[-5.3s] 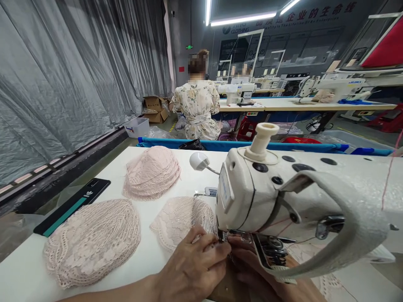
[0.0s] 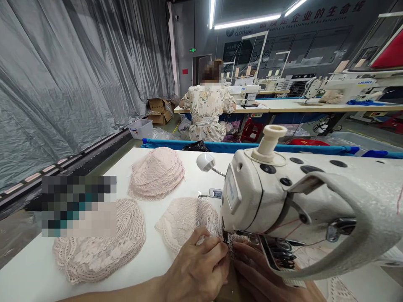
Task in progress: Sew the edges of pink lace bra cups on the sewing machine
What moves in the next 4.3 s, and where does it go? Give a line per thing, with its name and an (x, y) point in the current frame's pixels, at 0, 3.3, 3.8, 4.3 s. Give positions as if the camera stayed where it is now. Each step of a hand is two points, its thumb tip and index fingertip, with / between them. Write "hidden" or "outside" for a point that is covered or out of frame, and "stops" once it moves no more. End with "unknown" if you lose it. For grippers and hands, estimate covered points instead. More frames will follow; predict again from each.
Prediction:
pink lace bra cup: (190, 221) (190, 218) (188, 211) (237, 288)
left hand: (244, 263)/(241, 260) (241, 257)/(238, 250) (234, 250)/(231, 231) (225, 265)/(230, 252)

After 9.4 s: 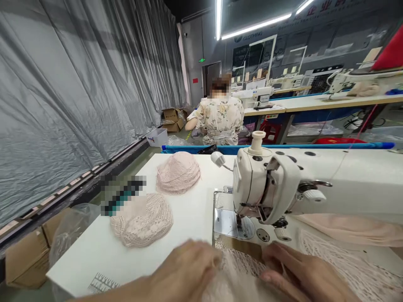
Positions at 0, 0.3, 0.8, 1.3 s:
pink lace bra cup: (238, 277) (233, 285) (237, 275) (239, 270)
left hand: (235, 281)/(234, 268) (242, 269)/(241, 254) (246, 264)/(243, 252) (247, 249)/(251, 257)

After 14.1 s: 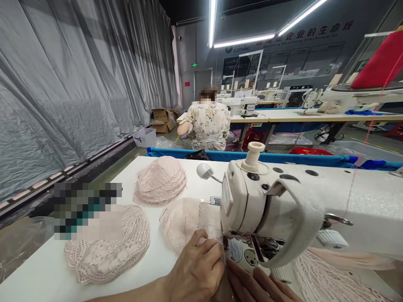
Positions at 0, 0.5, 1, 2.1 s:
pink lace bra cup: (192, 225) (191, 216) (185, 240) hidden
left hand: (236, 254)/(233, 267) (230, 248)/(237, 244) (182, 256)/(186, 270) unknown

